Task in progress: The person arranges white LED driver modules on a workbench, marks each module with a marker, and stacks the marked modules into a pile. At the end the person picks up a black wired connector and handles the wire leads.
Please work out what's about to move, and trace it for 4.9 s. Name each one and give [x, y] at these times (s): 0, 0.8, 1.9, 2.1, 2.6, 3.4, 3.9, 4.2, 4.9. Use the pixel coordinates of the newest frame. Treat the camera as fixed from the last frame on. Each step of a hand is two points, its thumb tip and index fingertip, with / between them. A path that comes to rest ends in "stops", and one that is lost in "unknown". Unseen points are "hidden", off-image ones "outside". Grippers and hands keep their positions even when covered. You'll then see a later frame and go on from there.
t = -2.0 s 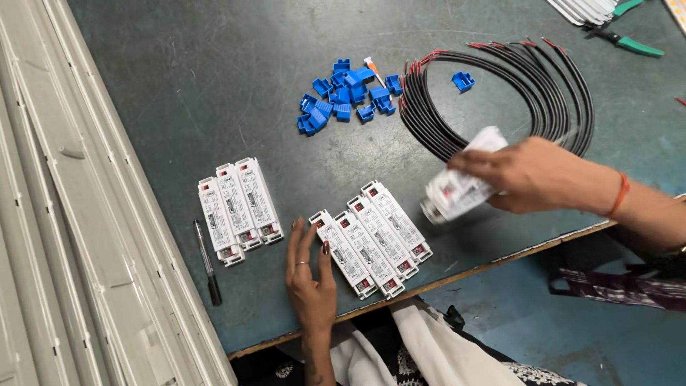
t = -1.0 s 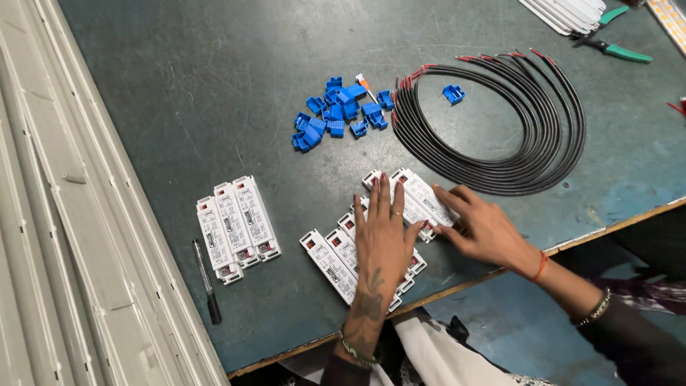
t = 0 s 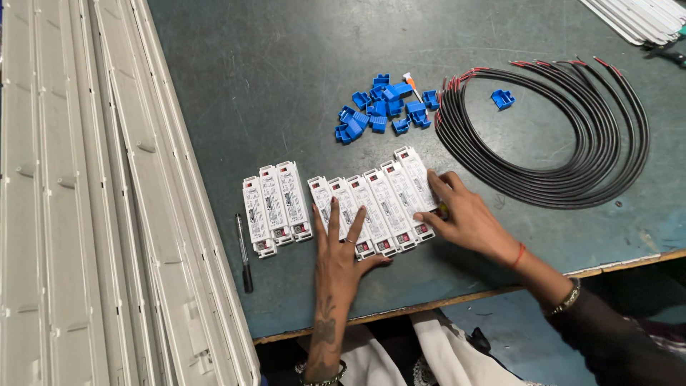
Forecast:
white LED driver module: [347, 214] [334, 210] stops
white LED driver module: [370, 217] [361, 201] stops
white LED driver module: [389, 210] hidden hidden hidden hidden hidden hidden hidden [372, 203]
small yellow-green screwdriver: [443, 210] [470, 213] [465, 217] [459, 218] [456, 224] [448, 234] [438, 232] [439, 234] [416, 241]
left hand: [390, 264]/[364, 209] [444, 190]/[431, 165] [442, 187]/[431, 158] [439, 189]/[429, 164] [441, 190]/[429, 165] [440, 190]/[429, 165] [441, 190]/[430, 165] [442, 189]/[431, 164] [415, 212]/[401, 180]
right hand: [422, 215]/[432, 171] [529, 184]/[508, 223] [527, 206]/[500, 237] [509, 203]/[492, 234] [506, 224]/[490, 250] [510, 228]/[491, 257] [482, 226]/[472, 254] [485, 224]/[476, 254] [464, 229]/[454, 259]

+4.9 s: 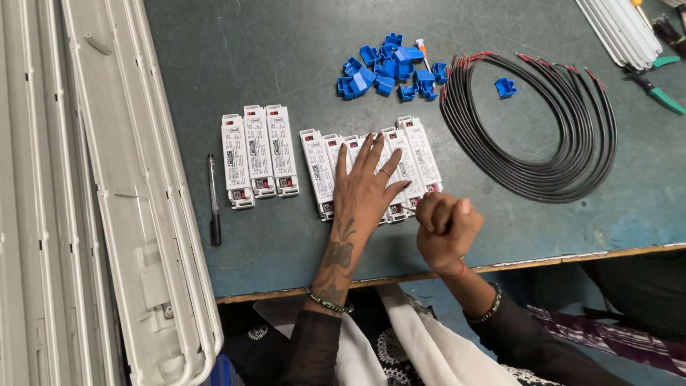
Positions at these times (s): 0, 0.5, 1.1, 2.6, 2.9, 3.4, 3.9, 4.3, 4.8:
small yellow-green screwdriver: [414, 210] [414, 214] [396, 217] [366, 213] [363, 214] [379, 218] [344, 214] stops
left hand: [407, 184]/[399, 149] [409, 182]/[399, 149] [383, 180]/[370, 148] [362, 179]/[351, 149] [362, 179]/[352, 150] [359, 177]/[349, 148] [337, 181]/[338, 153] stops
right hand: [468, 203]/[447, 233] [466, 204]/[449, 235] [452, 203]/[431, 233] [416, 196]/[402, 226] [407, 195]/[397, 227] [432, 196]/[413, 230] [390, 184]/[376, 217] [376, 188]/[366, 219] [383, 187]/[373, 220]

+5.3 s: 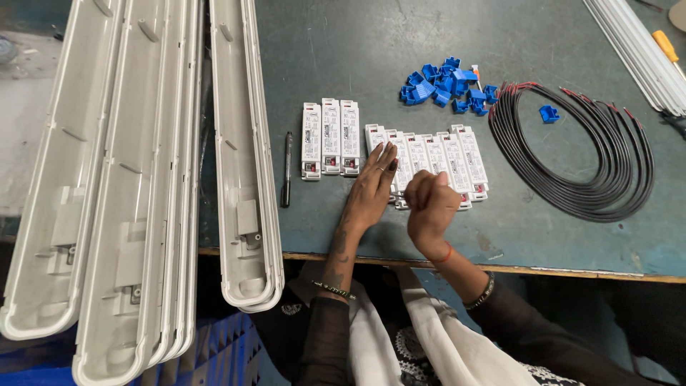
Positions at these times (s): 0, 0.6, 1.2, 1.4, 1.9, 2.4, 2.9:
small yellow-green screwdriver: [402, 197] [537, 149] [543, 150] [561, 167] [483, 271] [567, 206] [596, 205]
black cable with red leads: hidden [537, 170] [552, 166] [566, 176] [574, 234] [548, 252] [568, 243]
left hand: [393, 165]/[394, 147] [391, 180]/[392, 158] [384, 185]/[388, 163] [383, 189]/[390, 168] [445, 181]/[448, 168] [443, 205]/[447, 190] [439, 221]/[443, 208]
right hand: [449, 175]/[429, 206] [521, 139]/[528, 141] [535, 141]/[541, 142] [544, 153]/[551, 154] [464, 247]/[472, 245] [547, 195]/[568, 191] [581, 186]/[586, 186]

